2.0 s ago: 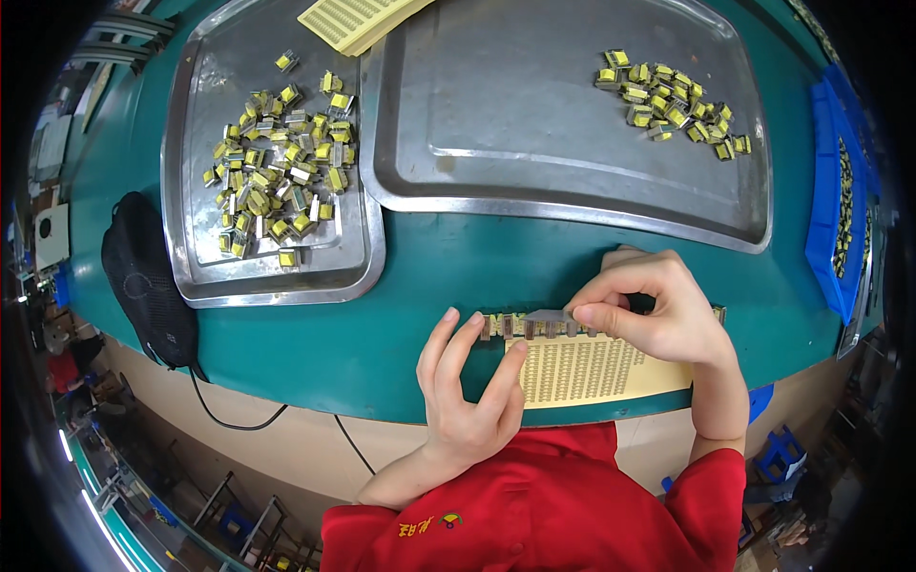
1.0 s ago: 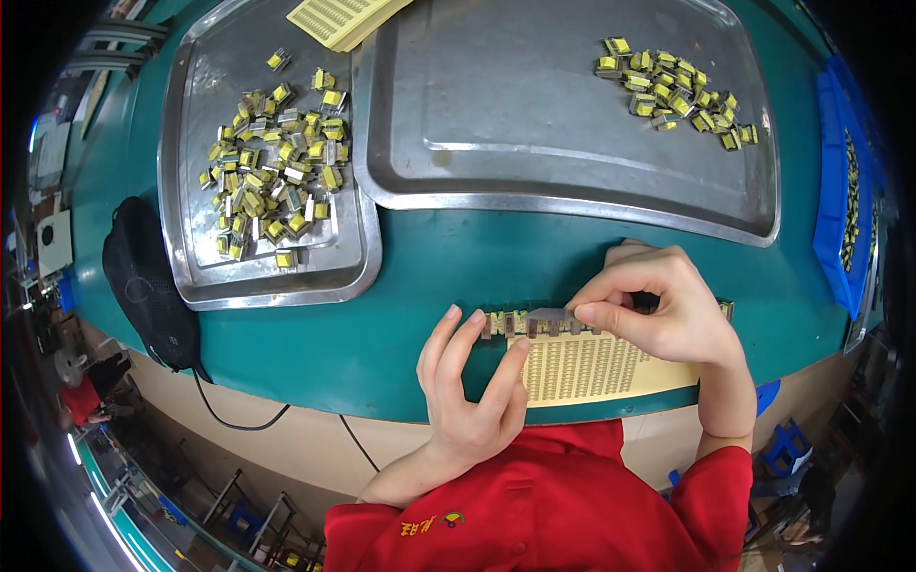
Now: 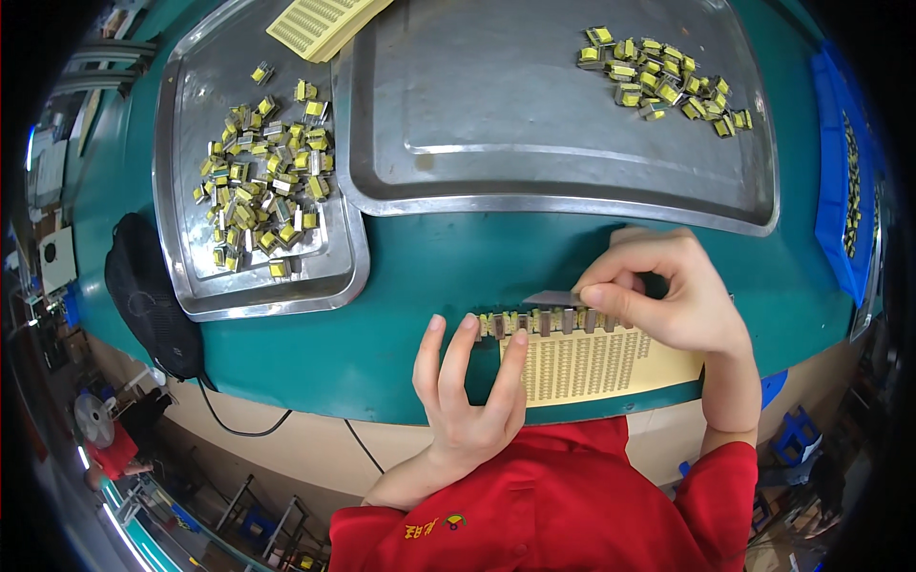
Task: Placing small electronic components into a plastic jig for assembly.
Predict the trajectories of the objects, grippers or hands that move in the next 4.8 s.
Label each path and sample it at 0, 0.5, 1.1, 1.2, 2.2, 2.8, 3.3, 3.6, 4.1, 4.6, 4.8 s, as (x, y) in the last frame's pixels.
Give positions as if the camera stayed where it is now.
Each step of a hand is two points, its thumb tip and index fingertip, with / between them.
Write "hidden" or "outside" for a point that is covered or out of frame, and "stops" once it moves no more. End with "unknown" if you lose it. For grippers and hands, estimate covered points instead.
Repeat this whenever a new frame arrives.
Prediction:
small metal blade: (552, 299) (558, 312) (554, 312) (556, 312) (583, 250) (584, 193) (583, 177) (585, 175) (580, 177) stops
left hand: (493, 371)/(522, 335) (518, 373)/(532, 341) (518, 374)/(536, 339) (518, 374)/(535, 339) (548, 344)/(548, 307) (548, 332)/(545, 295) (548, 328)/(535, 296) (545, 323)/(529, 292) (543, 323)/(525, 295) stops
right hand: (588, 302)/(589, 295) (589, 317)/(590, 307) (589, 320)/(591, 309) (588, 320)/(590, 309) (607, 247)/(609, 252) (612, 196)/(606, 199) (613, 182)/(604, 189) (613, 177)/(602, 183) (610, 179)/(601, 182) stops

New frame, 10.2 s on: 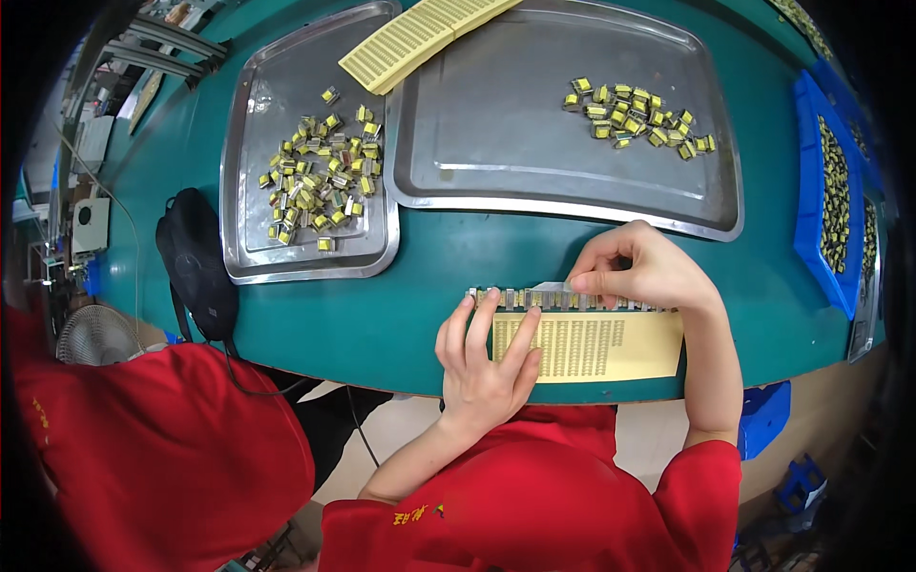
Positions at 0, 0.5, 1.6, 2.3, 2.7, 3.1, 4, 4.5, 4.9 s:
small metal blade: (552, 287) (553, 289) (570, 280) (555, 287) (552, 287) (549, 288) (551, 289) (550, 288) (555, 269)

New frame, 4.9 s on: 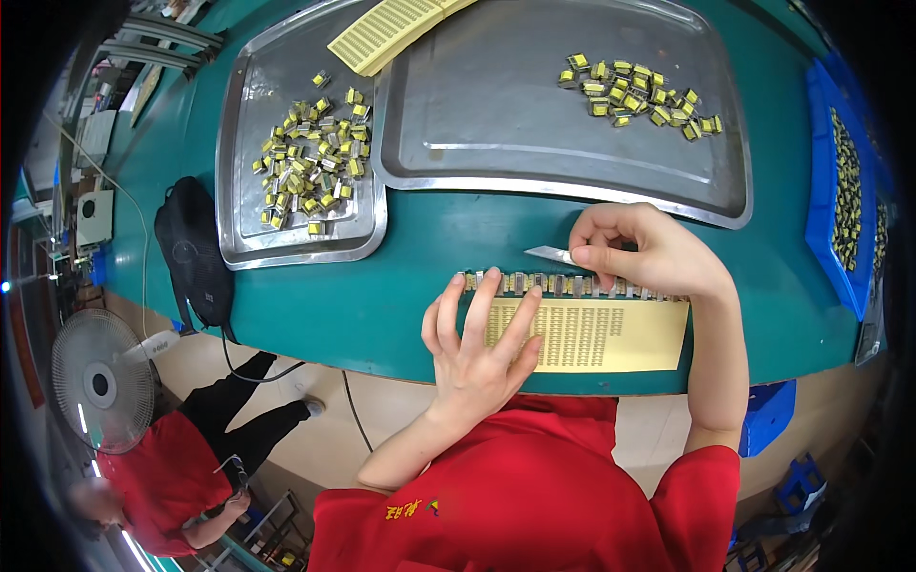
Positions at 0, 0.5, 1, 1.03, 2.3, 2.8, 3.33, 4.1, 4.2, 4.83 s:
small metal blade: (550, 253) (561, 266) (559, 273) (558, 273) (558, 274) (559, 273) (584, 232) (599, 203) stops
left hand: (528, 333)/(534, 294) (536, 338)/(543, 298) (546, 341)/(550, 302) (545, 341)/(550, 303) (545, 339)/(551, 298) (545, 337)/(552, 297) (575, 316)/(568, 285) (572, 320)/(560, 289) unknown
right hand: (573, 256)/(582, 264) (588, 270)/(590, 265) (587, 281)/(589, 271) (587, 281)/(589, 271) (587, 275)/(590, 273) (586, 273)/(591, 269) (603, 235)/(613, 237) (619, 212)/(620, 211) stops

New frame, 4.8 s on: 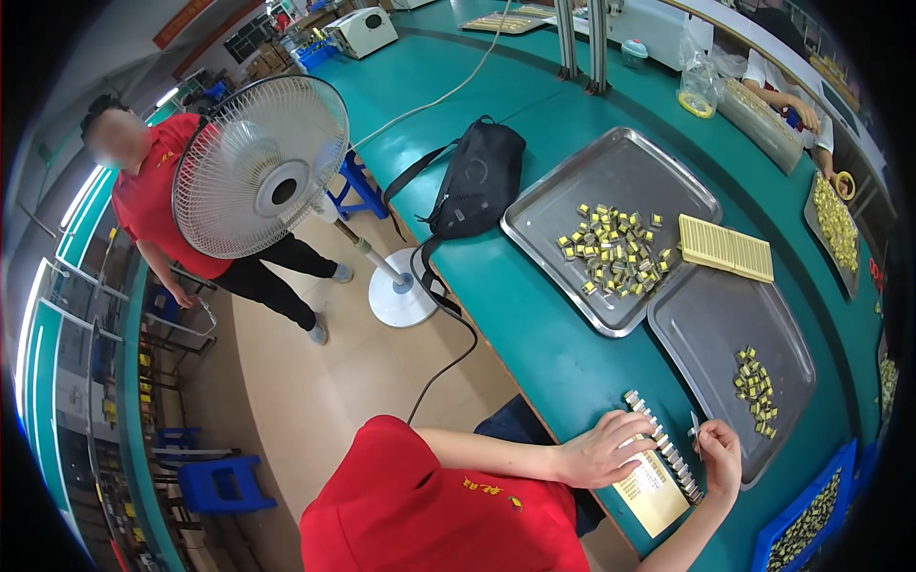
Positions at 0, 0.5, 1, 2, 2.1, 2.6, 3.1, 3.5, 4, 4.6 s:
small metal blade: (696, 422) (694, 420) (690, 418) (676, 432) (672, 441) (694, 439) (715, 424) stops
left hand: (634, 462)/(655, 441) (605, 356)/(618, 345) (622, 446)/(641, 442) (603, 474)/(620, 467) (601, 474)/(622, 467) (589, 390)/(595, 368) (303, 245)/(276, 254) (250, 208)/(199, 248) (264, 208)/(192, 230) unknown
right hand: (701, 433)/(700, 435) (701, 431)/(700, 432) (697, 429)/(696, 430) (686, 448)/(687, 441) (681, 454)/(683, 450) (700, 451)/(700, 450) (721, 437)/(718, 436) (720, 435)/(721, 429) stops

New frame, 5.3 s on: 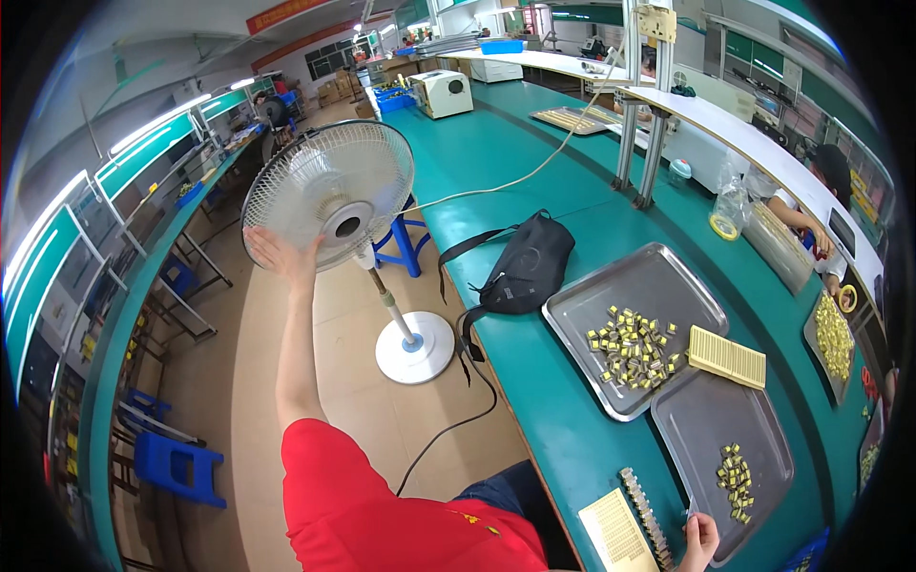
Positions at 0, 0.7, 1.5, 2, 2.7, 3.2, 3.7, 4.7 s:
small metal blade: (690, 508) (677, 516) (646, 521) (642, 521) (642, 521) (641, 521) (643, 520) (650, 519)
right hand: (692, 519)/(690, 516) (679, 530)/(678, 530) (656, 532)/(655, 528) (649, 533)/(651, 530) (649, 533)/(650, 530) (648, 534)/(650, 531) (649, 533)/(651, 530) (658, 531)/(659, 527)

